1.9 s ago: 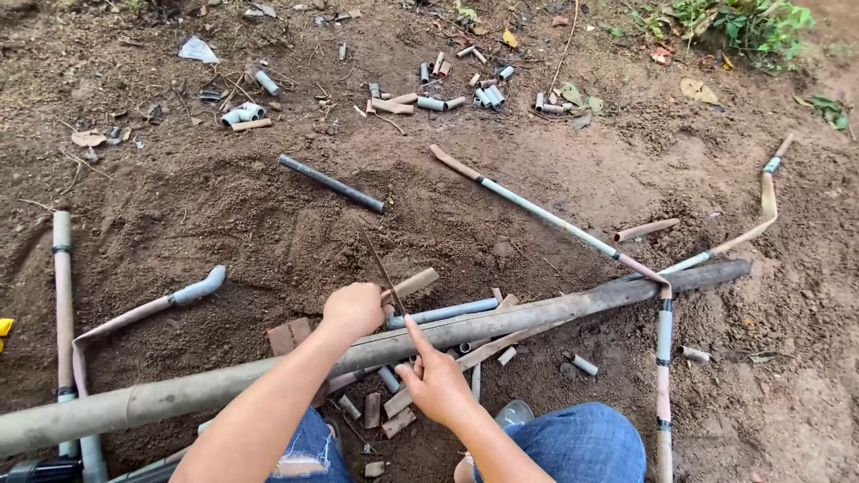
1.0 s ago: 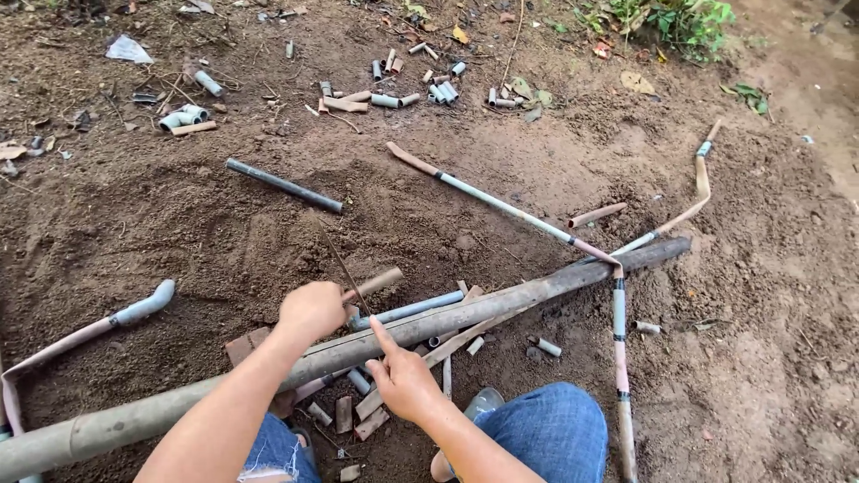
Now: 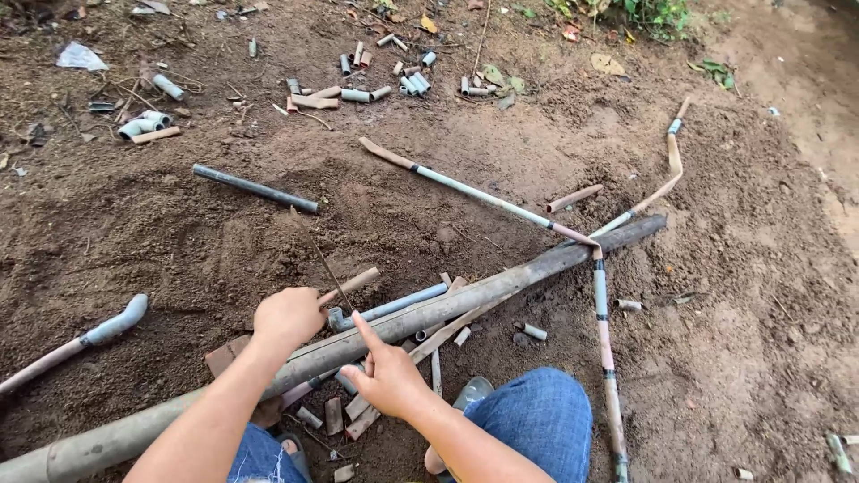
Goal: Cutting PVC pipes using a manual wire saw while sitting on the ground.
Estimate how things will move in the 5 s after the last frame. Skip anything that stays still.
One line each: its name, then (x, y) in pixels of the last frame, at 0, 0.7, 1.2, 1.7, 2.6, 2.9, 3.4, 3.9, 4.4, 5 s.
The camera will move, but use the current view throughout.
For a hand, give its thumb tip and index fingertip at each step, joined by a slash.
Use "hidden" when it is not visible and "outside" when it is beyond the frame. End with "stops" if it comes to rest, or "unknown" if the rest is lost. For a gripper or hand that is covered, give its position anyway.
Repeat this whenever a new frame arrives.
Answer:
short tan PVC pipe piece: (344, 287) (340, 280) (337, 290) (331, 278) (362, 298) (371, 302) (341, 281) (351, 285) (321, 265) (326, 265)
thin rusty saw blade: (330, 272) (335, 269) (330, 273) (331, 279) (346, 269) (350, 266) (334, 278) (341, 274) (341, 264) (324, 290)
left hand: (321, 315)/(309, 317) (320, 302)/(300, 318) (320, 317)/(301, 327) (315, 301)/(296, 313) (344, 317)/(322, 328) (348, 321)/(330, 327) (326, 302)/(308, 319) (325, 312)/(316, 321) (308, 298)/(301, 298) (304, 287)/(305, 293)
right hand: (349, 373)/(358, 312) (350, 370)/(363, 310) (351, 377)/(361, 315) (354, 381)/(361, 318) (360, 370)/(373, 310) (362, 365)/(375, 307) (357, 378)/(363, 315) (359, 371)/(372, 309) (371, 374)/(381, 317) (372, 391)/(367, 335)

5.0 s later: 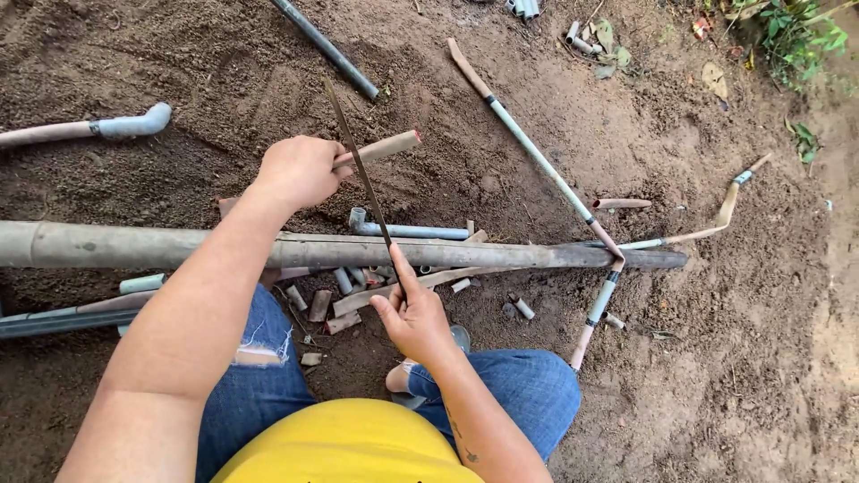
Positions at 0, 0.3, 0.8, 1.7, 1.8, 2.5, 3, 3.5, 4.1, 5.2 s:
short tan PVC pipe piece: (373, 152) (371, 138) (379, 148) (375, 146) (375, 147) (380, 170) (372, 165) (381, 174) (377, 166) (366, 162)
thin rusty saw blade: (366, 178) (366, 176) (368, 168) (360, 169) (360, 168) (367, 170) (363, 190) (368, 157) (367, 165) (361, 181)
left hand: (343, 166)/(338, 172) (343, 154)/(330, 166) (349, 162)/(333, 169) (344, 159)/(330, 170) (345, 161)/(330, 170) (359, 179)/(337, 187) (346, 179)/(324, 185) (349, 193)/(335, 192) (354, 188)/(331, 187) (353, 193)/(322, 193)
right hand: (378, 299)/(393, 244) (380, 298)/(396, 244) (376, 293)/(395, 239) (369, 296)/(386, 242) (369, 296)/(387, 242) (367, 289)/(389, 234) (355, 291)/(379, 233) (358, 275)/(384, 217) (358, 276)/(384, 215) (351, 282)/(377, 222)

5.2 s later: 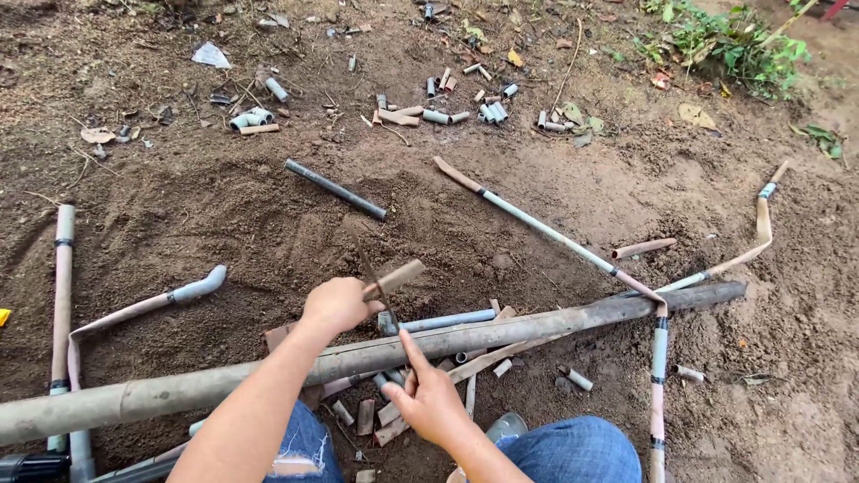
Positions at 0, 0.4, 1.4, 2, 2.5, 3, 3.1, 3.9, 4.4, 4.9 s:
short tan PVC pipe piece: (389, 280) (411, 295) (412, 302) (383, 273) (403, 289) (386, 276) (402, 291) (390, 290) (399, 288) (413, 298)
thin rusty saw blade: (385, 298) (393, 280) (397, 297) (386, 306) (385, 278) (384, 297) (385, 284) (379, 288) (385, 285) (396, 285)
left hand: (383, 309)/(358, 314) (397, 322)/(374, 326) (387, 324)/(371, 325) (369, 301)/(351, 307) (383, 316)/(365, 315) (365, 295)/(351, 302) (381, 311)/(361, 317) (366, 311)/(348, 315) (373, 309)/(361, 311) (388, 319)/(372, 320)

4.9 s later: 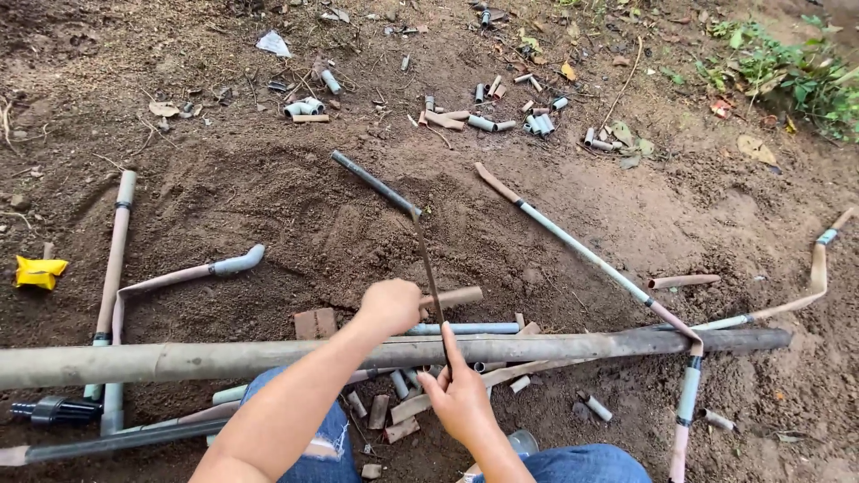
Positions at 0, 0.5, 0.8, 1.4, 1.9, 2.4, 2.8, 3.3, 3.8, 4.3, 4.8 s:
short tan PVC pipe piece: (446, 298) (441, 292) (444, 294) (438, 287) (451, 302) (436, 281) (443, 298) (439, 290) (419, 261) (433, 283) (445, 303)
thin rusty saw blade: (432, 282) (424, 282) (430, 280) (426, 284) (435, 282) (426, 285) (428, 282) (426, 280) (414, 278) (421, 282) (429, 279)
left hand: (419, 315)/(403, 313) (417, 312)/(399, 312) (424, 309)/(404, 312) (414, 308)/(396, 309) (425, 318)/(410, 316) (414, 306)/(396, 306) (421, 320)/(397, 318) (420, 309)/(401, 311) (401, 281)/(383, 285) (412, 303)/(391, 306) (415, 321)/(400, 323)

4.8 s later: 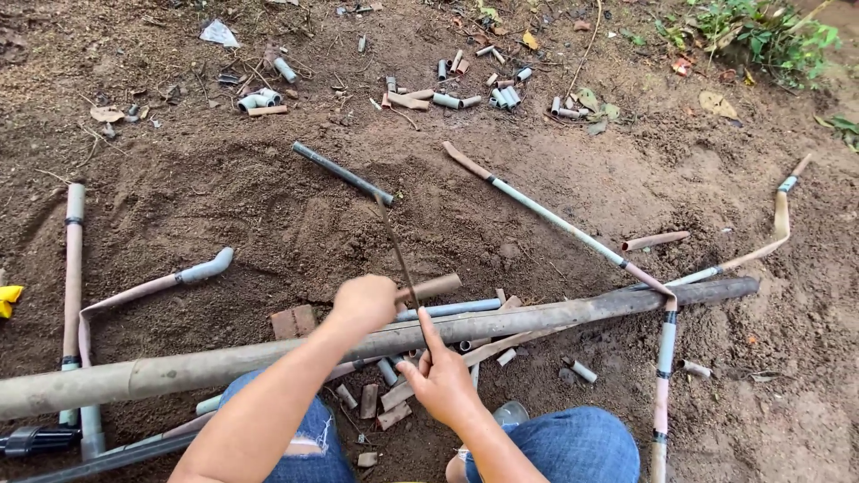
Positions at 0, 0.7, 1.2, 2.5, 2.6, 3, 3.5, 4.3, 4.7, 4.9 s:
short tan PVC pipe piece: (424, 288) (425, 284) (408, 271) (429, 291) (413, 274) (415, 278) (416, 279) (427, 292) (428, 291) (414, 275)
left hand: (396, 309)/(381, 313) (402, 303)/(387, 307) (388, 291)/(372, 297) (408, 307)/(385, 314) (393, 294)/(376, 296) (393, 300)/(378, 300) (392, 304)/(378, 306) (402, 314)/(386, 312) (404, 312)/(386, 310) (396, 298)/(377, 300)

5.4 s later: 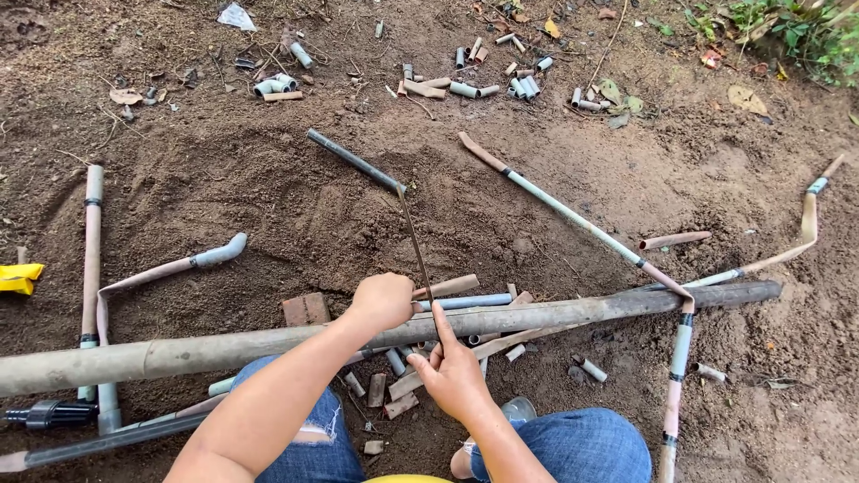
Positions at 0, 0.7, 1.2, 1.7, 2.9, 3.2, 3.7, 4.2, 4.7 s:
short tan PVC pipe piece: (440, 288) (436, 285) (428, 271) (425, 272) (434, 282) (408, 255) (400, 241) (438, 280) (419, 254)
thin rusty saw blade: (420, 259) (416, 260) (410, 259) (407, 260) (415, 259) (400, 264) (396, 263) (418, 257) (405, 259)
left hand: (415, 309)/(397, 306) (411, 308)/(396, 308) (412, 291)/(390, 295) (407, 296)/(386, 297) (409, 304)/(394, 303) (399, 283)/(374, 287) (388, 273)/(366, 277) (412, 302)/(395, 301) (401, 281)/(387, 283)
right hand: (416, 360)/(438, 302) (411, 360)/(435, 302) (410, 363)/(433, 303) (409, 366)/(430, 306) (411, 363)/(435, 305) (407, 371)/(425, 310) (405, 372)/(422, 308) (412, 361)/(436, 302) (408, 370)/(428, 309)

